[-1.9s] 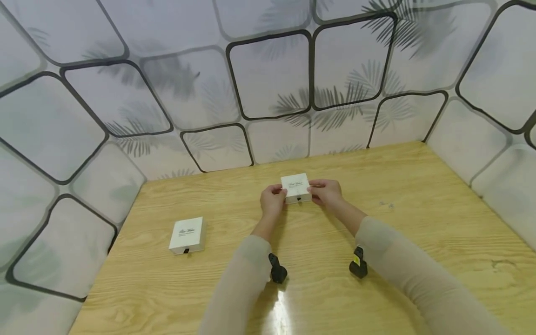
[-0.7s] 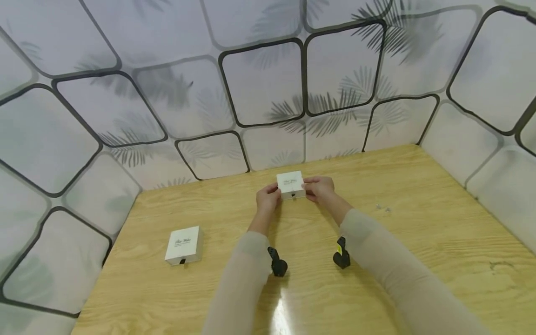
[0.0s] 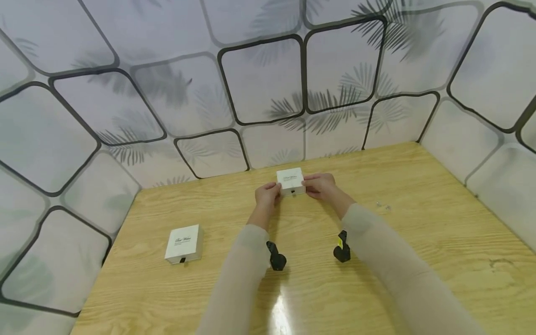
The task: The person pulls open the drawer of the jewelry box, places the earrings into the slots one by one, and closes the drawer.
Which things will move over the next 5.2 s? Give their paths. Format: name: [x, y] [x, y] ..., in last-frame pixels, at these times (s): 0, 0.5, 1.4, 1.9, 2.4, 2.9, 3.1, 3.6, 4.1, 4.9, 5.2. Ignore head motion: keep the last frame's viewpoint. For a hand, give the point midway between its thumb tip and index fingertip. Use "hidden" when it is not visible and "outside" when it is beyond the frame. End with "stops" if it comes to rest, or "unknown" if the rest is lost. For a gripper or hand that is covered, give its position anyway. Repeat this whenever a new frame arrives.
left hand: [280, 184] [279, 198] [259, 207] [238, 206] [213, 206] [191, 212] [182, 215] [158, 225] [160, 239] [172, 239] [173, 239]
right hand: [303, 181] [312, 194] [315, 202] [301, 203] [281, 204] [261, 207] [256, 207] [240, 211] [226, 227] [201, 234] [198, 237]

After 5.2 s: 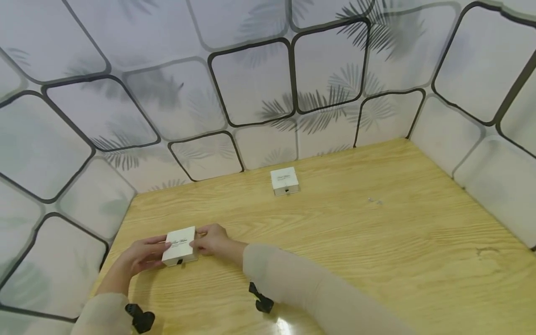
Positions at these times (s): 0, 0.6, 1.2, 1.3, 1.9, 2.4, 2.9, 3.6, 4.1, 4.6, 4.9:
white jewelry box: [180, 246] [183, 247] [192, 241] [196, 241] [201, 241] [212, 238] [223, 232] [239, 225] [249, 224] [261, 223] [267, 222]
left hand: [169, 242] [173, 244] [182, 240] [184, 240] [191, 238] [202, 235] [213, 230] [230, 223] [241, 220] [251, 219] [257, 219]
right hand: [194, 238] [197, 238] [206, 234] [208, 233] [214, 233] [225, 231] [237, 225] [253, 218] [263, 216] [274, 216] [280, 215]

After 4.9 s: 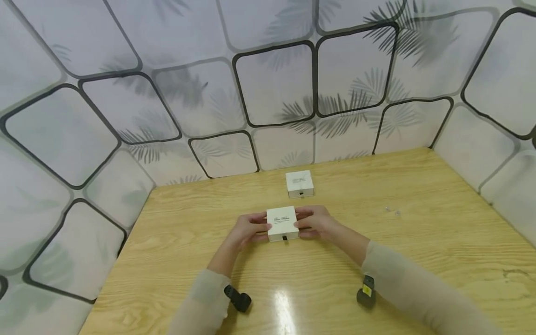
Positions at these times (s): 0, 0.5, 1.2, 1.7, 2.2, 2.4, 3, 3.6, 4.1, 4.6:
white jewelry box: [282, 223] [293, 224] [306, 223] stops
left hand: [270, 220] [281, 219] [292, 219] stops
right hand: [294, 218] [304, 218] [316, 217] [318, 217] [322, 222] [324, 229] [317, 239] [309, 238] stops

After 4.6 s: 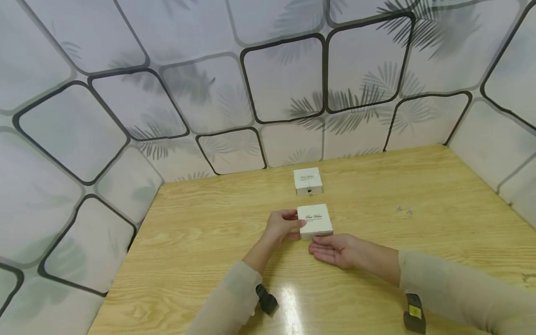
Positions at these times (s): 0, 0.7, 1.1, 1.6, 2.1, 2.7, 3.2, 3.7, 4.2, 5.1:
right hand: [313, 238] [314, 242] [314, 243] [315, 245] [315, 248] [315, 254] [316, 258] [316, 261] [317, 261] [318, 267]

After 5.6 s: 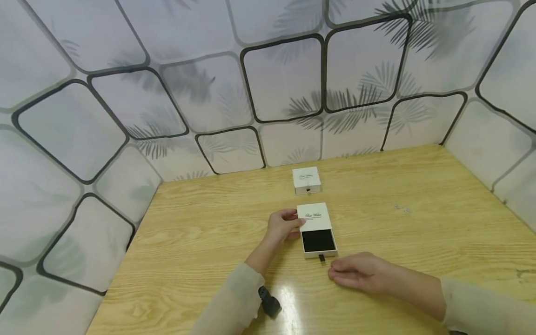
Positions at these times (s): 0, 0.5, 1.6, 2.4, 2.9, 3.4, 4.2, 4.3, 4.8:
right hand: [332, 265] [342, 255] [373, 222] [401, 205] [406, 203] [404, 207] [399, 207] stops

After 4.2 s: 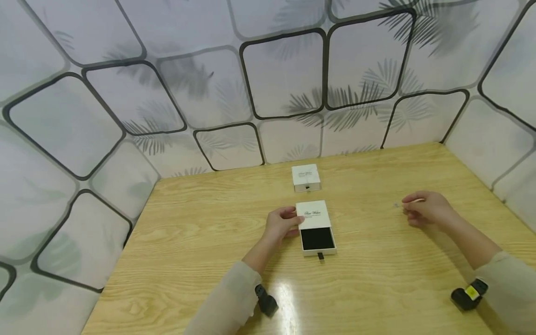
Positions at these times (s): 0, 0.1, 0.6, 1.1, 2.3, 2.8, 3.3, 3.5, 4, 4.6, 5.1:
small silver earring: [405, 208] [403, 210] [398, 213] [390, 215] [374, 218] [364, 222] [351, 224] [344, 225] [331, 226] [317, 230] [310, 233]
right hand: [399, 206] [398, 206] [399, 207] [391, 209] [373, 219] [363, 222] [350, 226] [343, 226] [330, 228] [317, 233] [308, 235]

